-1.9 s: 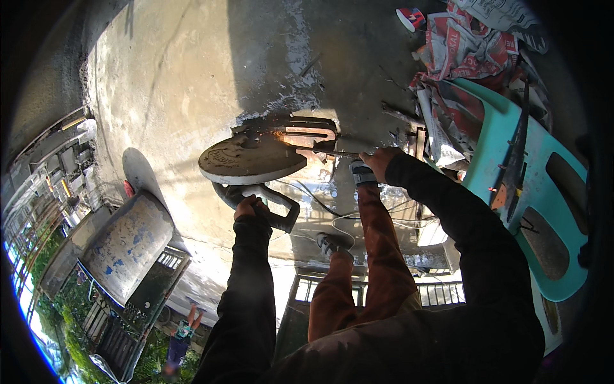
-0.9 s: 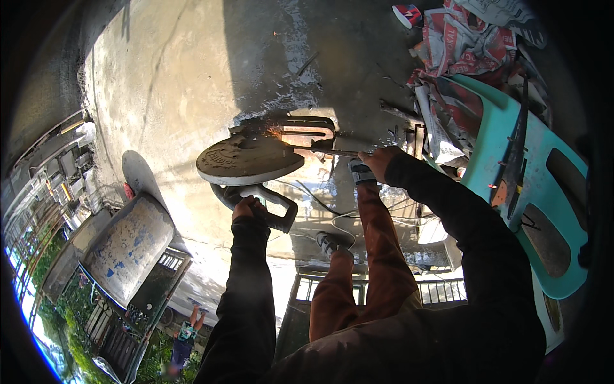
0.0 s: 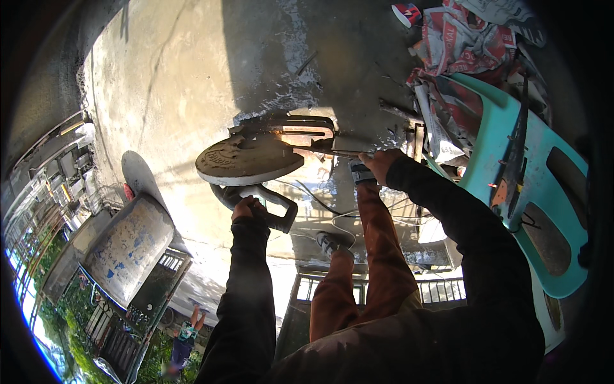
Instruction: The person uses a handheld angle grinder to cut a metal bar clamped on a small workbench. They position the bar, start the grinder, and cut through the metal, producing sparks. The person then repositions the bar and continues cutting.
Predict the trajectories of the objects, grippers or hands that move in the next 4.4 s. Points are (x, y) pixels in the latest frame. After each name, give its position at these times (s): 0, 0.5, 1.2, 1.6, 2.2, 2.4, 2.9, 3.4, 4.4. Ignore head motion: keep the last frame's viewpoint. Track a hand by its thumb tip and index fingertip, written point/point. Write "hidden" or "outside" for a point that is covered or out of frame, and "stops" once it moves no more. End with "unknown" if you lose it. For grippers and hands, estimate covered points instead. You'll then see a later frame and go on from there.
thin metal bar: (347, 154) (347, 153) (348, 149) (351, 148) (350, 146) (348, 142) (351, 143) (351, 148) (345, 134)
left hand: (250, 197)/(252, 200) (250, 196)/(250, 201) (251, 196)/(251, 200) (252, 197)/(254, 200) (256, 196)/(258, 198) (260, 196)/(262, 195) (264, 201)/(261, 197) stops
right hand: (376, 169)/(366, 156) (374, 168)/(366, 157) (372, 153)/(369, 151) (386, 162)/(380, 152) (394, 170)/(389, 158) (394, 170)/(392, 158) (386, 167)/(387, 163) (383, 173)/(385, 167) (379, 139)/(382, 135)

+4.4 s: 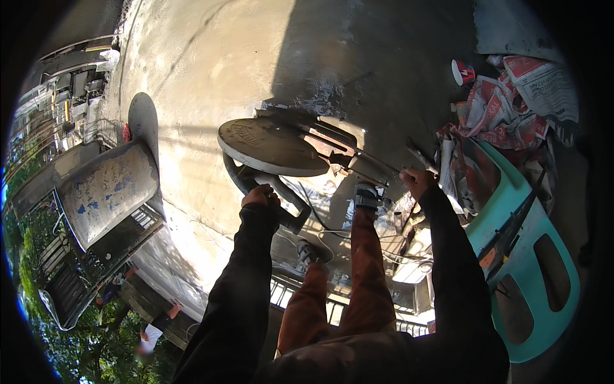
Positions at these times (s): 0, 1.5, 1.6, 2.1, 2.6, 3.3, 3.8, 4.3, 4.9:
right hand: (401, 175)/(404, 172) (389, 158)/(397, 162) (389, 158)/(397, 162) (390, 158)/(397, 161) (392, 163)/(400, 166) (390, 164)/(397, 166) (388, 161)/(394, 163) (395, 159)/(398, 159) (386, 170)/(389, 166)

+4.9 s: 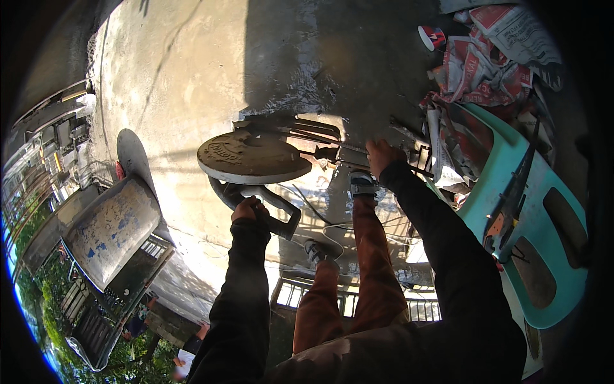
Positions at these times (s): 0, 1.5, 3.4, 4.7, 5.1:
thin metal bar: (359, 150) (356, 163) stops
right hand: (370, 155)/(373, 150) (376, 171)/(375, 170) (376, 181)/(374, 179) (380, 181)/(375, 177) (376, 181)/(370, 174)

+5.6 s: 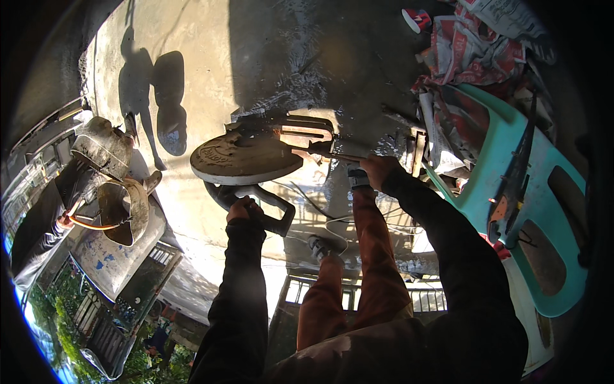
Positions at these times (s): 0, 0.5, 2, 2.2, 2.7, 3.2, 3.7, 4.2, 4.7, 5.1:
thin metal bar: (349, 157) (349, 158) (348, 157) (349, 157) (349, 159) (349, 159) (347, 158) (351, 151) (355, 137) (353, 140)
right hand: (370, 174)/(364, 167) (369, 175)/(364, 168) (365, 174)/(363, 170) (368, 173)/(365, 169) (367, 174)/(365, 171) (364, 173)/(363, 171) (364, 173)/(362, 170) (367, 164)/(371, 163) (384, 158)/(386, 151) (383, 161)/(384, 156)

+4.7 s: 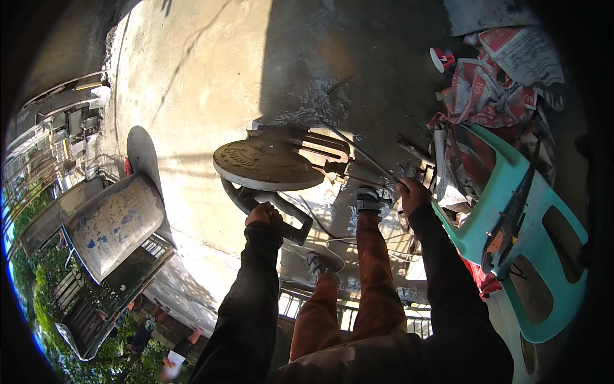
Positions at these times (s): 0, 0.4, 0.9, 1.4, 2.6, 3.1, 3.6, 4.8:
thin metal bar: (374, 162) (372, 165) (361, 177) stops
right hand: (398, 185)/(400, 179) (397, 188)/(398, 184) (378, 186)/(379, 185) (378, 190)/(376, 188) (373, 188)/(375, 181) (370, 188)/(373, 183) stops

